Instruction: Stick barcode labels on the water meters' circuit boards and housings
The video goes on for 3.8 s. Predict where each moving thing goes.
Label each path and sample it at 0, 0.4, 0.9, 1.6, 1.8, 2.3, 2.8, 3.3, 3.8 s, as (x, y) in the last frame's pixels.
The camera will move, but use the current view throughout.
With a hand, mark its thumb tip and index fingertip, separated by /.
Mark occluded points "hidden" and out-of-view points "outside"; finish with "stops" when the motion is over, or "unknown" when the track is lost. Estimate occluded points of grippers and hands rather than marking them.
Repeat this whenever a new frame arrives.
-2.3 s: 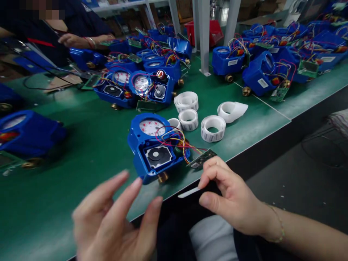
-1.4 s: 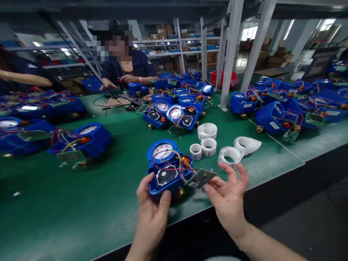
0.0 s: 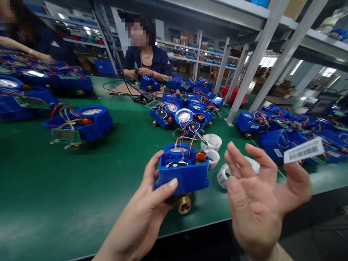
blue water meter with wired circuit board: (183, 171) (167, 166) (170, 169) (178, 169) stops
white barcode label: (303, 151) (276, 129) (256, 113) (211, 167) (185, 176) (184, 171) (184, 171) (183, 169) (182, 169)
left hand: (175, 174)/(163, 154) (153, 158)/(158, 153) (152, 157)/(149, 155) (163, 154)/(161, 150) (165, 156)/(163, 150) (172, 156)/(167, 151) stops
right hand: (226, 177)/(276, 164) (153, 172)/(198, 148) (201, 144)/(244, 125) (214, 168)/(217, 168) (195, 172)/(195, 181) (193, 168)/(193, 176) (193, 168)/(192, 175) stops

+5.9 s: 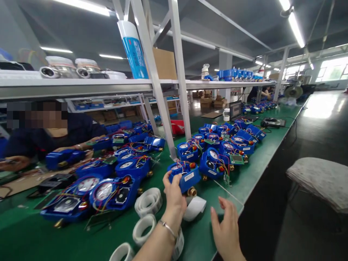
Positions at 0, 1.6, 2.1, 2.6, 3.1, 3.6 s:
blue water meter with wired circuit board: (185, 178) (168, 219) stops

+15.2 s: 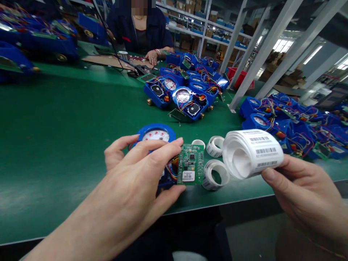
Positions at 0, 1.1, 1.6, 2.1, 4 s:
roll of barcode labels: (252, 154) (211, 172) (212, 168) (204, 167) (217, 207)
left hand: (172, 174)/(183, 147) (217, 173)/(200, 163) unknown
right hand: (263, 174)/(257, 153) (226, 198)/(215, 191) (245, 184)/(231, 207) (237, 167)/(226, 196) (247, 195)/(234, 177)

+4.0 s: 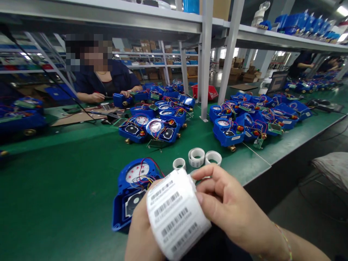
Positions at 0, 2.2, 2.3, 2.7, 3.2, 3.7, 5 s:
roll of barcode labels: (177, 212) (185, 205) (185, 205) (180, 202) (177, 198) (174, 198) hidden
white barcode label: hidden hidden hidden hidden hidden (188, 195) (234, 196)
right hand: (190, 196)/(191, 186) (213, 192)/(204, 190) (214, 191)/(202, 190) (207, 195)/(201, 191) (203, 198)/(196, 194) (206, 204)/(194, 202) (241, 200)/(243, 208)

